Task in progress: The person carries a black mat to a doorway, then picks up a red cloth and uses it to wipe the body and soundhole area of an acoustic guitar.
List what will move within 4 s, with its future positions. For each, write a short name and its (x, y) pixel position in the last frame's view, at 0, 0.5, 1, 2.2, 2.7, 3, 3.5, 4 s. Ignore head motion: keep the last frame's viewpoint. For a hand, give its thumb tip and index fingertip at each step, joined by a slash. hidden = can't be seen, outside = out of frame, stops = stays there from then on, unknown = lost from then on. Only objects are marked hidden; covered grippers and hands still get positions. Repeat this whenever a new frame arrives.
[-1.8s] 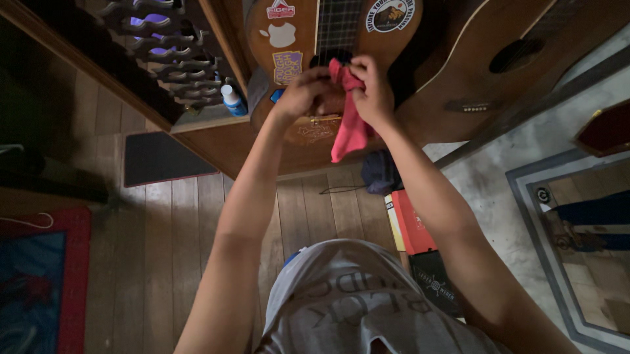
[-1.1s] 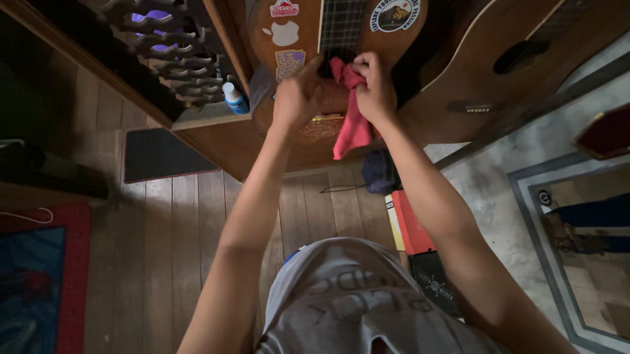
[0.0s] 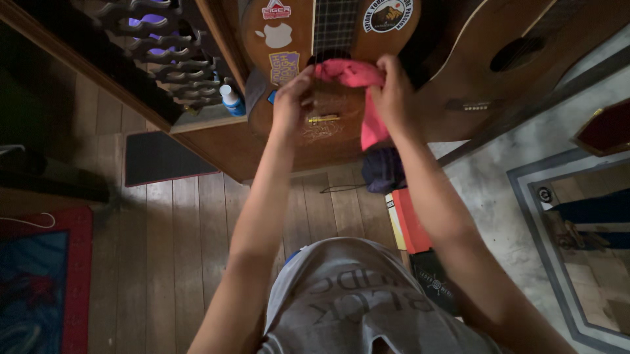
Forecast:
red cloth: (362, 84) (354, 82) (337, 92) (337, 94) (337, 107) (340, 115) (342, 117) (387, 129)
left hand: (306, 82)/(314, 69) (308, 75)/(304, 69) (297, 98)/(302, 89) (299, 111)/(308, 87) (299, 125)/(308, 105) (299, 125)/(308, 113) (301, 125)/(295, 107) (301, 124)/(294, 105)
right hand: (374, 82)/(381, 63) (372, 84)/(359, 67) (360, 91)/(344, 85) (362, 101)/(340, 81) (357, 116)/(338, 98) (355, 121)/(337, 108) (360, 120)/(346, 109) (394, 133)/(394, 119)

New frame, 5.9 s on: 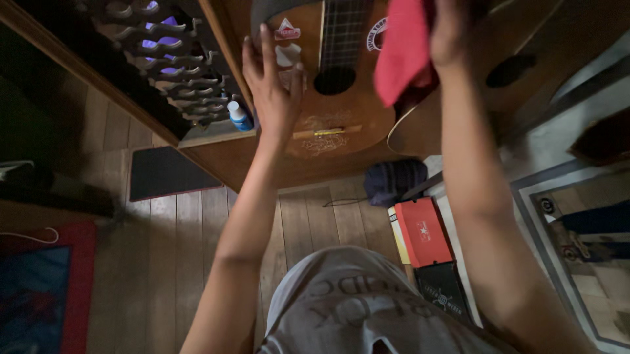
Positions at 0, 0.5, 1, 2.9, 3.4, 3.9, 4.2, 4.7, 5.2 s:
red cloth: hidden (374, 39) hidden hidden hidden hidden (391, 73) (376, 110) (376, 122)
left hand: (298, 65)/(263, 30) (301, 68)/(262, 28) (301, 72)/(263, 28) (303, 75)/(263, 28) (302, 74)/(263, 30) (303, 76)/(263, 28) (307, 78)/(263, 27) stops

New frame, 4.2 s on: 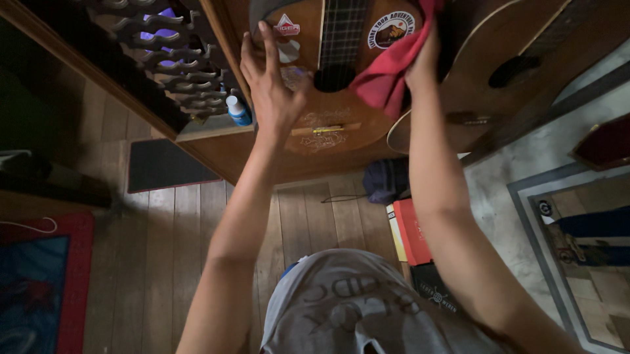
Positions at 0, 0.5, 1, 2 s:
red cloth: (392, 71) (376, 109) (376, 120) (378, 74)
left hand: (305, 75)/(260, 23) (306, 78)/(259, 25) (305, 77)/(258, 26) (385, 156)/(380, 130)
right hand: (433, 17)/(423, 5) (404, 62)/(389, 56) (394, 79)/(387, 77) (377, 65)/(397, 50)

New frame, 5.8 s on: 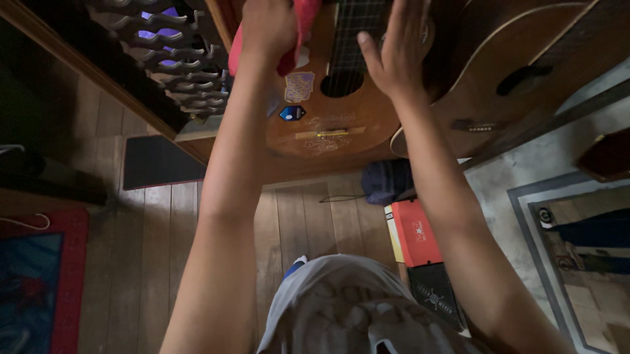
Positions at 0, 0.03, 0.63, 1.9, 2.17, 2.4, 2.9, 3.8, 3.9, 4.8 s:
red cloth: (293, 29) (294, 29) (274, 36) hidden hidden hidden (286, 37) (264, 87) (265, 89) (253, 131)
left hand: outside/(290, 1) outside/(290, 1) (270, 14)/outside unknown
right hand: (367, 39)/outside (368, 38)/outside (351, 37)/outside (355, 39)/outside (353, 38)/outside (354, 38)/outside (350, 40)/outside stops

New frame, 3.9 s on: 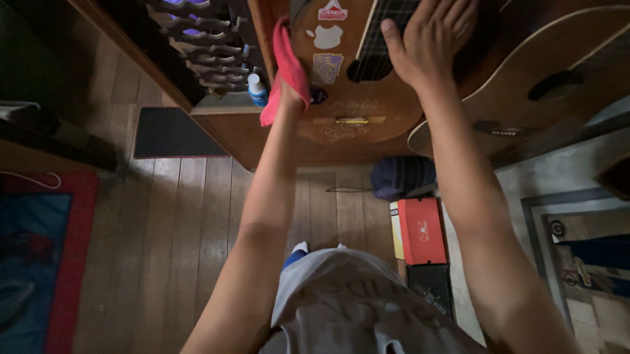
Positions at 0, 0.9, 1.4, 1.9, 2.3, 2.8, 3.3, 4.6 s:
red cloth: (287, 69) (270, 112) (271, 60) (288, 79) (280, 92) (272, 125) (303, 154) (309, 170)
left hand: (266, 43)/(272, 22) (276, 95)/(272, 84) (309, 71)/(281, 36) (291, 60)/(296, 60) (284, 82)/(283, 76) (276, 91)/(275, 83) (301, 101)/(302, 99) (338, 151)/(336, 155)

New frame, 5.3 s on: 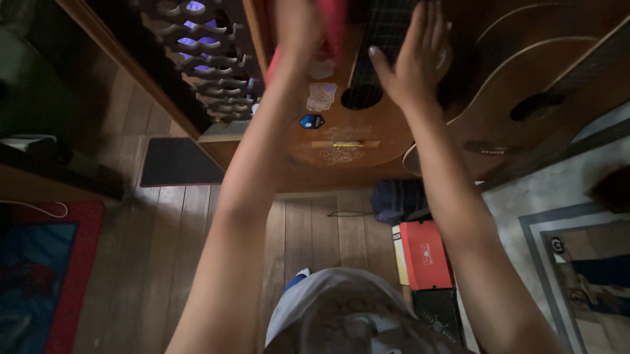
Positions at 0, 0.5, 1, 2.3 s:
red cloth: (325, 28) (328, 35) (331, 44) (285, 109)
right hand: (372, 49)/outside (377, 52)/(420, 7) (370, 48)/(419, 8) (374, 53)/(417, 14)

